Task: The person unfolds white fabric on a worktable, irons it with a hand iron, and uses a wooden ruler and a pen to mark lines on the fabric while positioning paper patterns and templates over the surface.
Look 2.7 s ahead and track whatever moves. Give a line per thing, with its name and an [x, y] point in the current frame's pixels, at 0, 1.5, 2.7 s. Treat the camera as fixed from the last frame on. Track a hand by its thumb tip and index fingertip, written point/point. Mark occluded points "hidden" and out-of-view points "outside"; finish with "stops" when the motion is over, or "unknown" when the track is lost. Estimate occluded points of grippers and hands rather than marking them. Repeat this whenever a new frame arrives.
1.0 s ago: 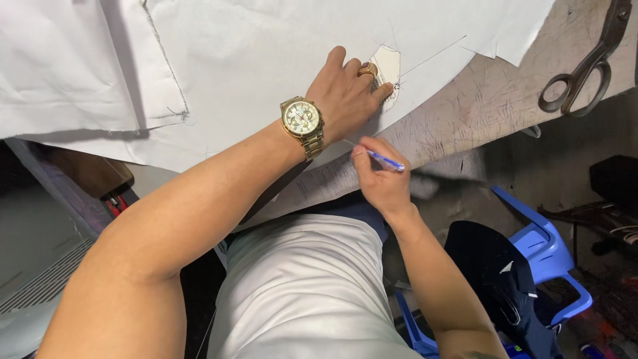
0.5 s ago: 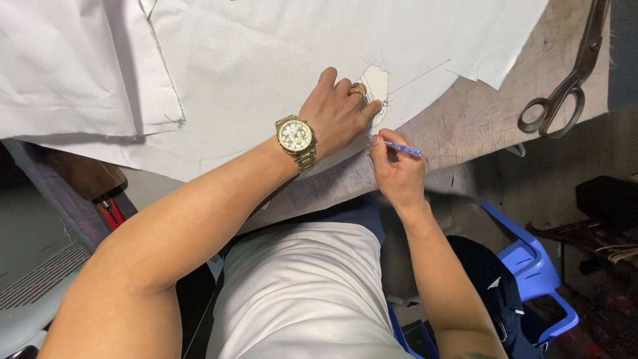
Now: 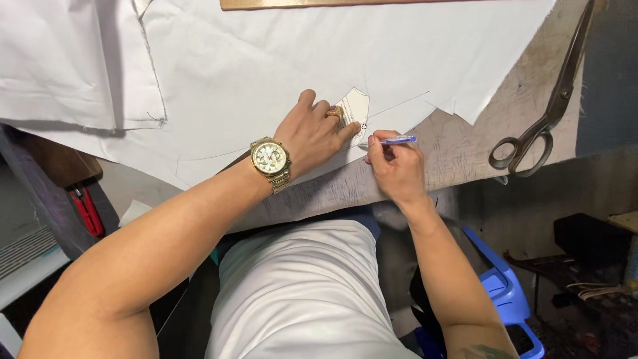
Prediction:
blue ballpoint pen: [391, 141] [372, 143] [367, 144]
dark brown rectangular weight block: hidden [236, 193] [165, 131]
left hand: [329, 137]/[352, 122] [242, 206]/[220, 191] [302, 177]/[300, 158]
right hand: [374, 139]/[373, 139] [361, 136]/[356, 124] [356, 135]/[351, 128]

